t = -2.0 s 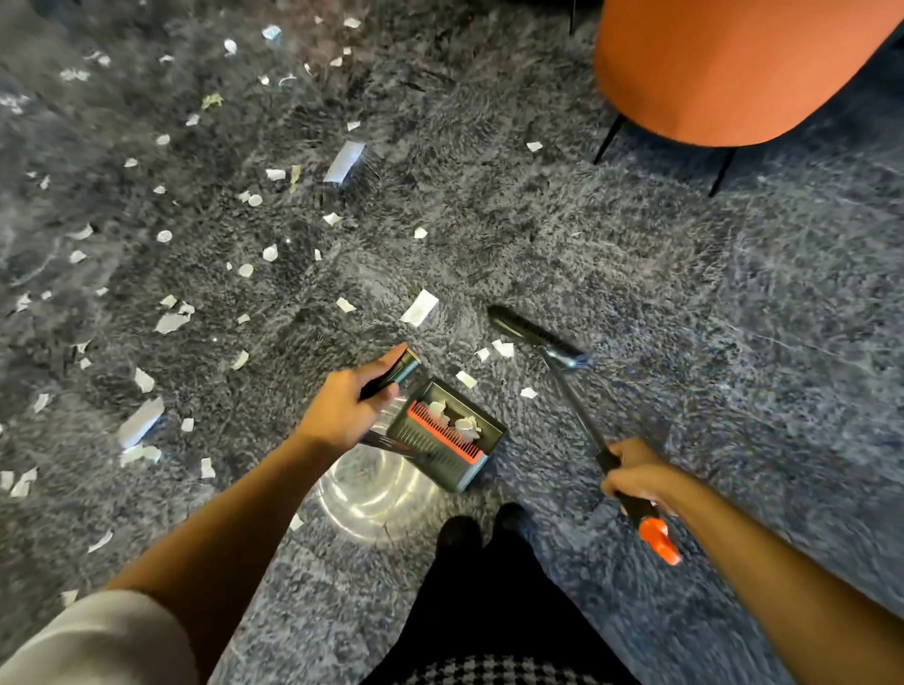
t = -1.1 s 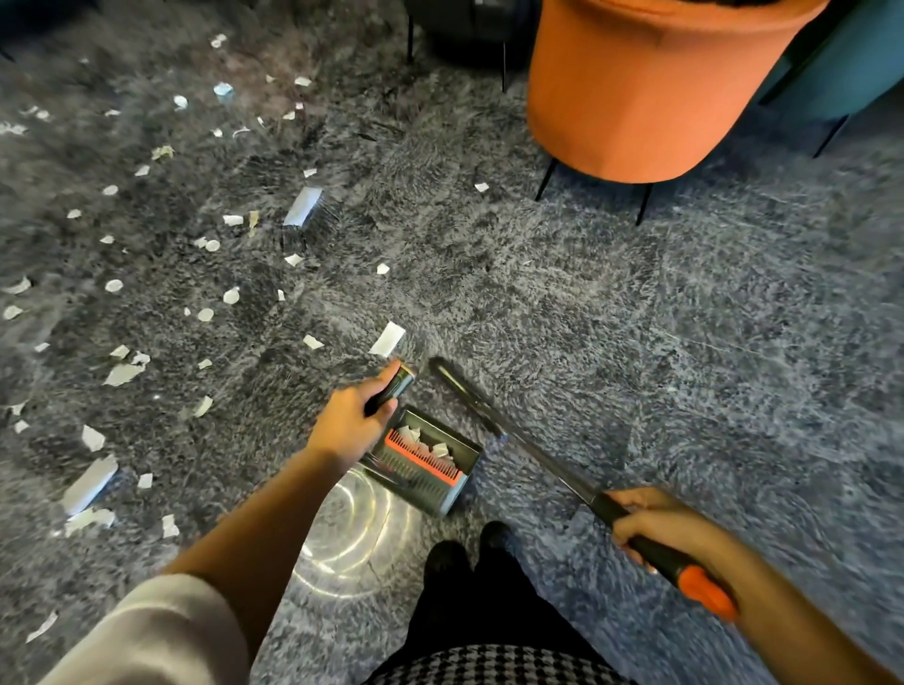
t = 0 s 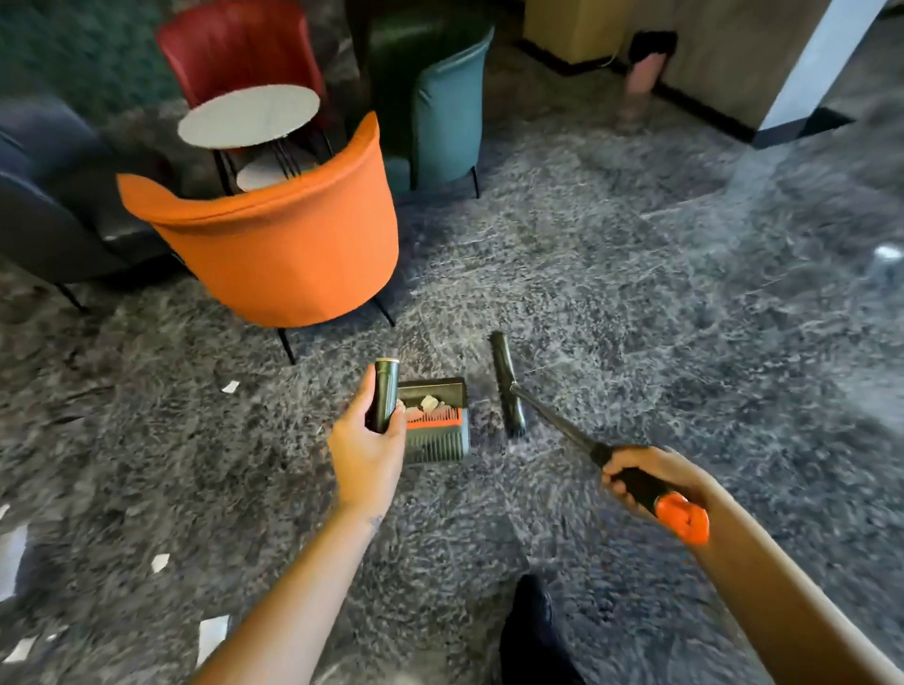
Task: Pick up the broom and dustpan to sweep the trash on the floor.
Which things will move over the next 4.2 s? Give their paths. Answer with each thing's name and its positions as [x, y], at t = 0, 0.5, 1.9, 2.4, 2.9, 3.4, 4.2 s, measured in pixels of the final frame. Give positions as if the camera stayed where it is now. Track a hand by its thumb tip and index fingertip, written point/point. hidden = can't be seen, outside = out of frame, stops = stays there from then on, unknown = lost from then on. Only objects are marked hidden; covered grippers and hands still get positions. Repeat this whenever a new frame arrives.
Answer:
broom with orange-tipped handle: [572, 432] [633, 213] outside outside outside outside outside
dustpan with orange comb: [428, 421] [536, 199] outside outside outside outside outside
left hand: [405, 396]/[374, 357] [502, 181]/[480, 150] outside outside outside outside outside
right hand: [606, 464]/[610, 465] [656, 243]/[659, 236] outside outside outside outside outside

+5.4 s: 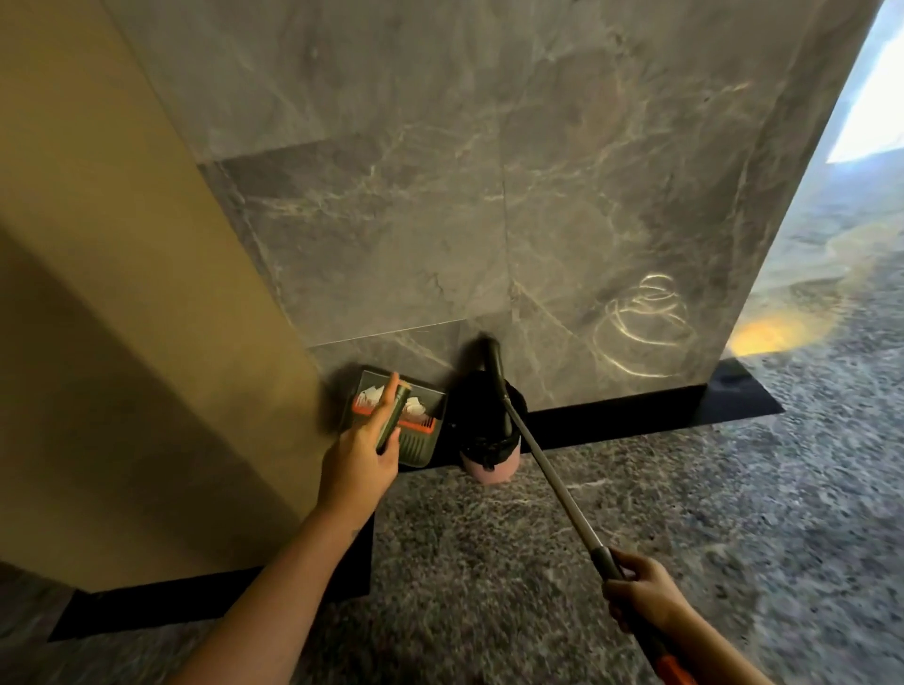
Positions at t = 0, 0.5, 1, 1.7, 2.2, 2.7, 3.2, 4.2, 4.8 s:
broom with orange-tipped handle: [568, 501] [570, 503] [575, 508] [577, 517] [577, 518] [577, 522] [574, 520] [578, 523] [587, 527]
dustpan with orange comb: [400, 418] [417, 382] [444, 392] [463, 390] stops
left hand: [397, 433]/[383, 371] [437, 420]/[455, 366] [477, 461]/[534, 449] [480, 490]/[547, 496] [483, 475]/[542, 475] [481, 479]/[539, 480] [460, 491]/[524, 507] [467, 475]/[522, 471] [469, 472]/[518, 459]
right hand: [612, 599]/[595, 555] [611, 597]/[598, 553] [606, 596]/[601, 549] [601, 596]/[596, 552] [599, 601]/[597, 556] [598, 604]/[597, 558] [595, 602]/[596, 558] [601, 606]/[598, 565] [612, 612]/[610, 566]

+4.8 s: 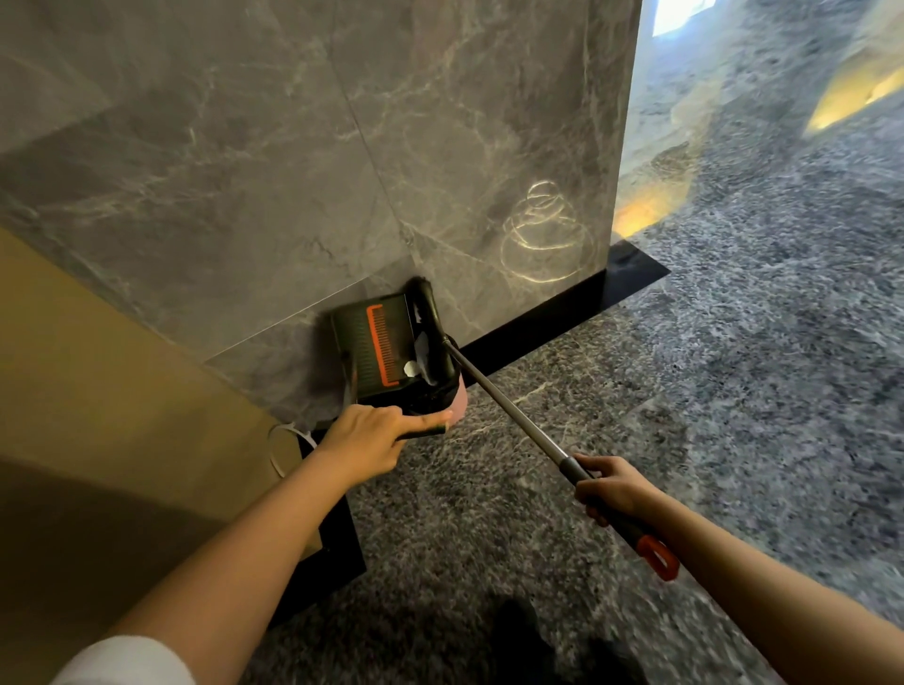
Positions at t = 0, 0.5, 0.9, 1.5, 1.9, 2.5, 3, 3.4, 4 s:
broom with orange-tipped handle: [537, 432] [538, 431] [538, 430] [529, 427] [537, 412] [698, 378] outside outside outside
dustpan with orange comb: [376, 349] [376, 352] [386, 350] [350, 360] [380, 376] [548, 337] [811, 394] outside outside
left hand: [410, 425]/[452, 396] [410, 432]/[462, 412] [397, 449]/[459, 438] [410, 412]/[435, 364] [350, 326]/[332, 259] [520, 225]/[501, 169] [851, 286]/[858, 239] outside outside
right hand: [578, 495]/[566, 458] [579, 491]/[567, 455] [581, 493]/[570, 457] [575, 491]/[559, 459] [583, 480]/[567, 441] [721, 459]/[705, 419] outside outside outside

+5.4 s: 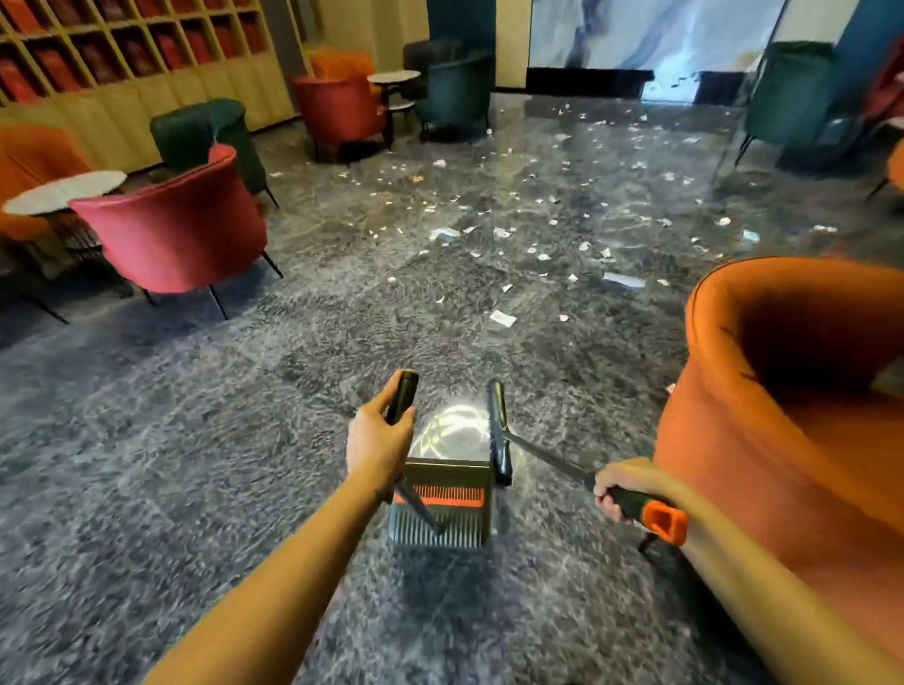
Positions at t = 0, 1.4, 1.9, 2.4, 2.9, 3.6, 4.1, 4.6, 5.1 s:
broom with orange-tipped handle: [568, 468] [571, 198] [548, 196] [508, 205] [502, 185] [482, 181] [461, 195] [475, 184] [548, 186]
dustpan with orange comb: [439, 501] [487, 213] [486, 198] [473, 196] [463, 197] [436, 191] [433, 192] [441, 187] [496, 175]
white rectangular paper: [503, 318] [503, 318] [503, 318] [489, 198] hidden hidden hidden hidden hidden
left hand: [413, 400]/[399, 364] [473, 191]/[473, 182] [471, 183]/[474, 175] [464, 182]/[466, 174] [455, 182]/[458, 174] [419, 181]/[414, 177] [419, 176]/[415, 171] [437, 174]/[437, 168] [501, 163]/[507, 150]
right hand: [598, 490]/[599, 488] [580, 206]/[577, 199] [550, 208]/[551, 201] [513, 206]/[514, 214] [514, 184]/[510, 192] [491, 188]/[489, 189] [478, 193]/[474, 201] [495, 182]/[489, 190] [553, 190]/[554, 194]

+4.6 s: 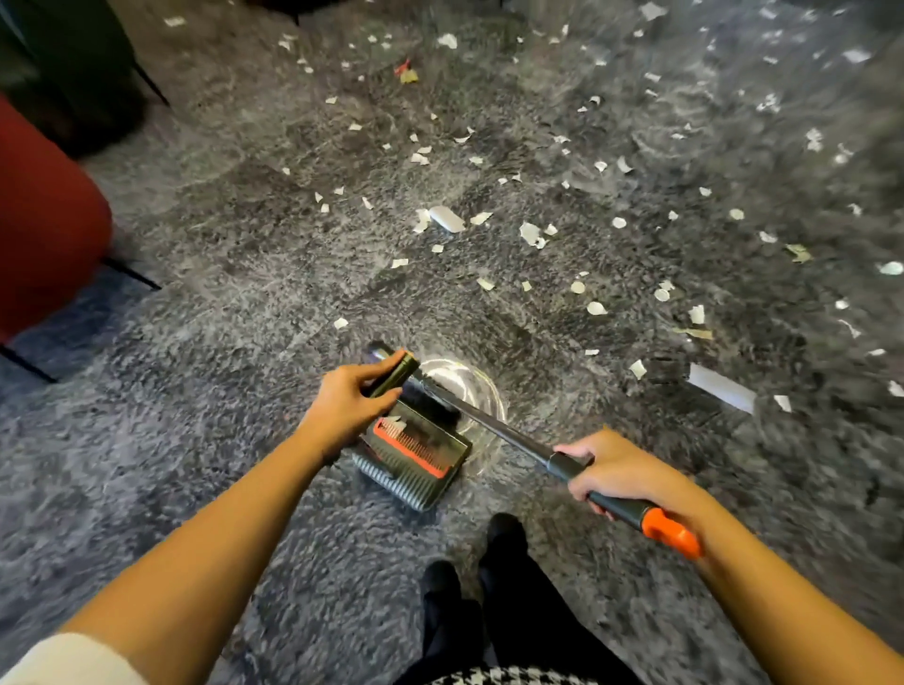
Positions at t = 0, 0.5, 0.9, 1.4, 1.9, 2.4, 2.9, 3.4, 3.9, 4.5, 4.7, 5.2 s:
broom with orange-tipped handle: [516, 438] [757, 554] outside outside outside outside outside outside outside outside outside outside
dustpan with orange comb: [410, 453] [592, 484] [822, 580] outside outside outside [871, 497] [891, 386] [878, 355] [862, 355] [867, 355] [828, 351]
long grey paper strip: [722, 387] [722, 387] [722, 387] [722, 387] [722, 387] [722, 387] [722, 387] [722, 387] [722, 387] [844, 322] [842, 335] [817, 315]
small white paper scrap: [781, 684] [781, 684] [781, 684] [781, 684] outside hidden hidden hidden hidden hidden hidden hidden
left hand: [402, 390]/[406, 352] [615, 423]/[648, 379] [840, 505]/[889, 474] outside outside outside [896, 415]/outside [883, 335]/[903, 302] [847, 303]/[857, 273] [838, 296]/[848, 265] [840, 297]/[874, 262] [796, 280]/[799, 249]
right hand: [584, 500]/[556, 468] [790, 646]/[771, 597] outside outside outside outside outside outside outside outside outside outside

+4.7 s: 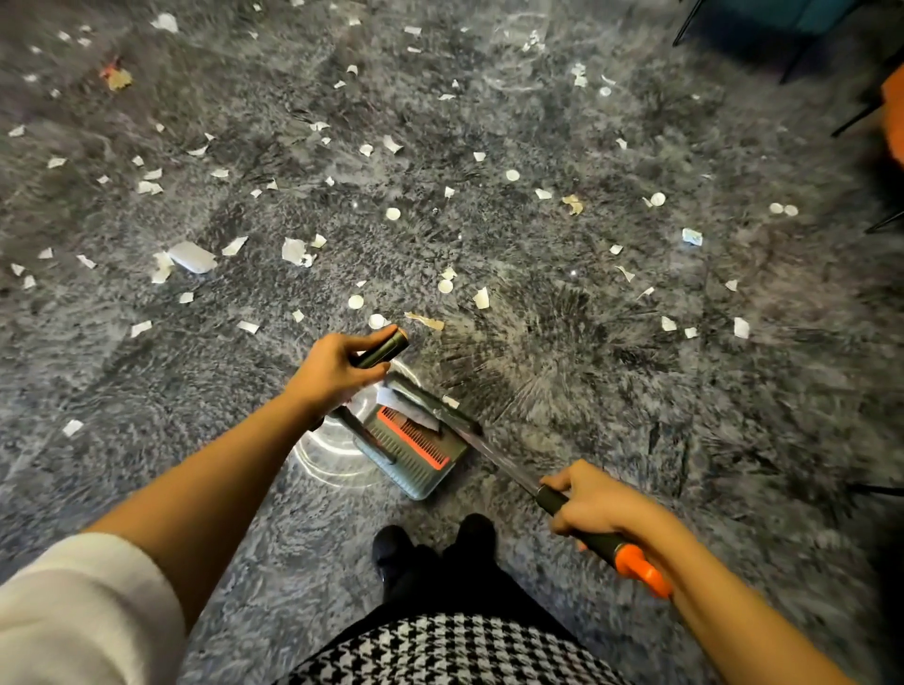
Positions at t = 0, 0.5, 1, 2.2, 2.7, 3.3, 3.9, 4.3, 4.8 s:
broom with orange-tipped handle: [506, 465] [505, 429] [462, 341] [407, 409] [440, 402] [422, 413] [387, 377] [367, 426] [384, 399]
dustpan with orange comb: [410, 442] [368, 451] [282, 443] [271, 439] [282, 455] [282, 476] [257, 468] [253, 463] [249, 463]
long grey paper strip: [408, 408] [354, 407] [290, 380] [281, 422] [288, 442] [288, 463] [262, 454] [261, 446] [255, 444]
left hand: [385, 372]/[398, 327] [316, 374]/[318, 331] [245, 383]/[235, 340] [221, 366]/[212, 327] [244, 385]/[242, 340] [230, 404]/[227, 358] [204, 399]/[193, 356] [199, 389]/[189, 349] [198, 388]/[188, 347]
right hand: [555, 528]/[546, 509] [559, 470]/[534, 439] [497, 385]/[492, 369] [472, 428]/[454, 409] [504, 448]/[497, 430] [461, 435]/[454, 431] [427, 418]/[428, 402] [416, 455]/[409, 431] [456, 421]/[428, 390]

